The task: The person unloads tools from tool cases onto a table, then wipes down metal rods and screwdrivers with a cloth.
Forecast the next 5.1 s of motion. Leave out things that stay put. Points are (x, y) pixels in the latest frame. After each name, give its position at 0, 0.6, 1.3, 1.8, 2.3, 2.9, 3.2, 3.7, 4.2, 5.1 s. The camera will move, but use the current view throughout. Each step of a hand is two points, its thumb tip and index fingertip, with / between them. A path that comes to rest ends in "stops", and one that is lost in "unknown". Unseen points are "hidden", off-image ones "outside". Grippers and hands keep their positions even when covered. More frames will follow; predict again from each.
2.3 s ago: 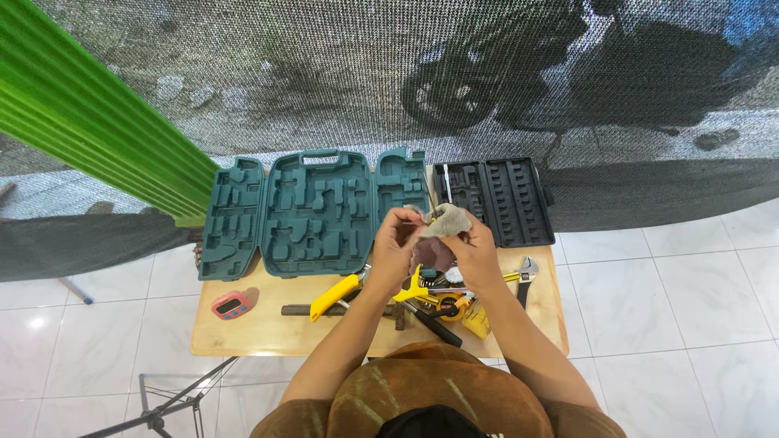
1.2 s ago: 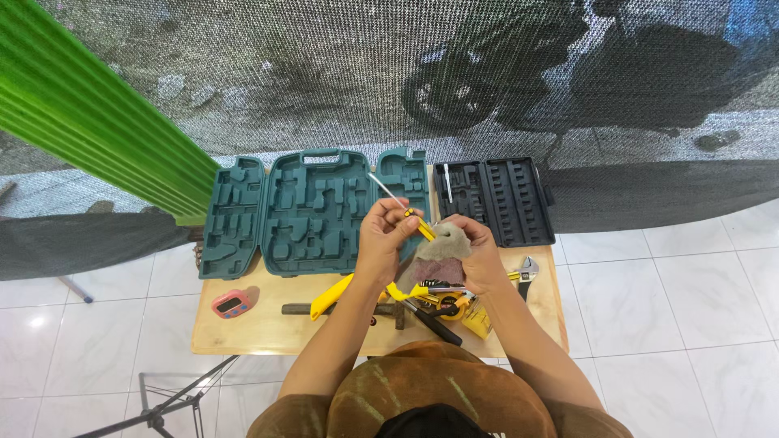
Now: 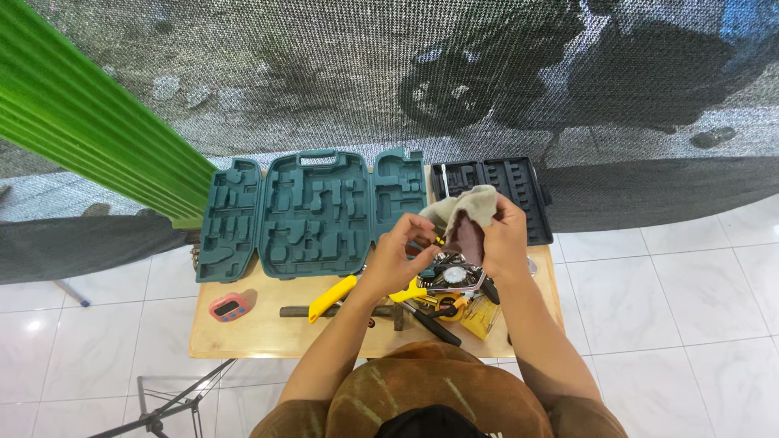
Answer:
yellow and black screwdriver: (441, 238) (442, 224) (428, 214) (441, 221) (442, 224) (448, 217) (452, 220) (444, 224) (446, 216) (447, 218)
grey and mauve cloth: (466, 219) (449, 230) (463, 225) (457, 228) (457, 228) (446, 219) (450, 223) (481, 204) (448, 231) (443, 234)
left hand: (436, 251)/(427, 231) (427, 236)/(426, 224) (417, 226)/(419, 210) (426, 235)/(431, 225) (434, 242)/(433, 230) (436, 242)/(433, 230) (435, 242)/(432, 231) (428, 242)/(425, 230) (429, 236)/(431, 227) (435, 244)/(437, 225)
right hand: (468, 209)/(468, 199) (447, 225)/(441, 219) (457, 222)/(452, 213) (454, 222)/(450, 204) (455, 219)/(462, 216) (464, 217)/(453, 209) (452, 228)/(448, 213) (490, 199)/(488, 190) (457, 222)/(452, 212) (450, 227)/(448, 213)

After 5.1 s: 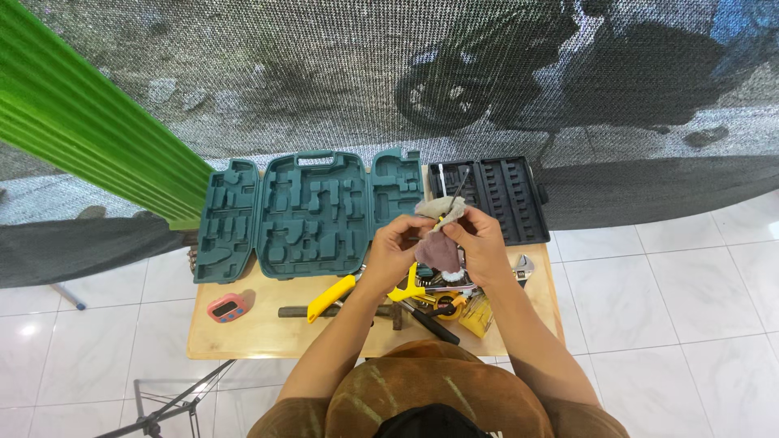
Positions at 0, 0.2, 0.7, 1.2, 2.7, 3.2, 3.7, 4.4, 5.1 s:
yellow and black screwdriver: (443, 218) (436, 214) (433, 213) (413, 213) (433, 223) (438, 230) (425, 219) (430, 222) (418, 221)
grey and mauve cloth: (439, 234) (434, 238) (432, 235) (430, 243) (446, 227) (460, 224) (460, 227) (444, 238) (436, 241)
left hand: (431, 244)/(433, 225) (427, 239)/(421, 227) (420, 230)/(412, 223) (414, 223)/(418, 212) (429, 233)/(429, 223) (435, 243)/(433, 232) (419, 231)/(422, 218) (427, 240)/(423, 221) (421, 229)/(420, 226)
right hand: (446, 227)/(444, 214) (441, 229)/(436, 217) (431, 236)/(433, 220) (426, 242)/(427, 223) (443, 223)/(445, 204) (458, 210)/(461, 200) (460, 219)/(457, 208) (436, 227)/(436, 221) (433, 236)/(435, 221)

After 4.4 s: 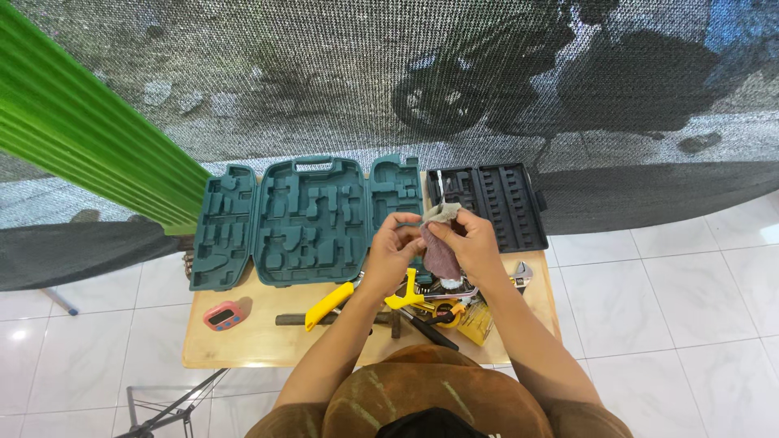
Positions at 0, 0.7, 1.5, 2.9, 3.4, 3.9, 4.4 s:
yellow and black screwdriver: (426, 223) (414, 222) (399, 215) (338, 227) (334, 227) (330, 231) (323, 227)
grey and mauve cloth: (441, 238) (433, 241) (427, 246) (354, 265) (348, 268) (343, 271) (341, 271)
left hand: (424, 241)/(419, 222) (417, 230)/(416, 227) (402, 222)/(408, 208) (339, 244)/(341, 215) (335, 249)/(339, 220) (330, 253)/(333, 222) (319, 244)/(323, 216)
right hand: (433, 228)/(432, 222) (429, 237)/(431, 221) (427, 240)/(430, 231) (357, 259)/(363, 245) (348, 263)/(357, 251) stops

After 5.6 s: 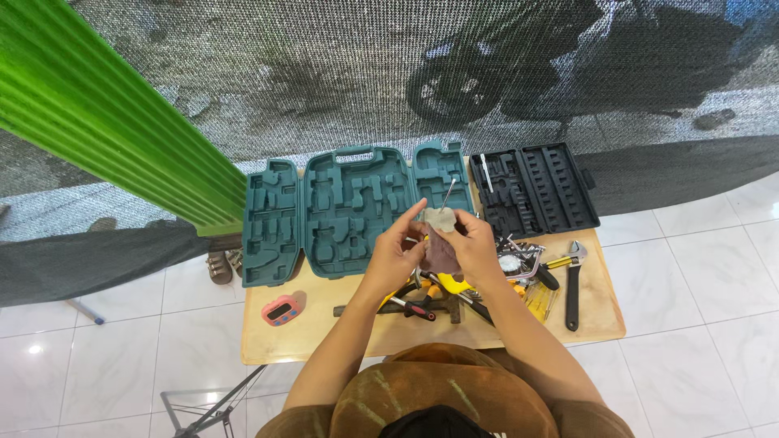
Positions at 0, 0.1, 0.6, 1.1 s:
yellow and black screwdriver: (438, 213) (440, 213) (437, 234) (405, 211)
grey and mauve cloth: (439, 238) (439, 238) (463, 224) (429, 241)
left hand: (425, 246)/(423, 200) (424, 248)/(423, 199) (427, 252)/(423, 203) (410, 226)/(407, 207)
right hand: (439, 226)/(436, 220) (438, 229)/(436, 222) (465, 210)/(464, 200) (431, 237)/(430, 223)

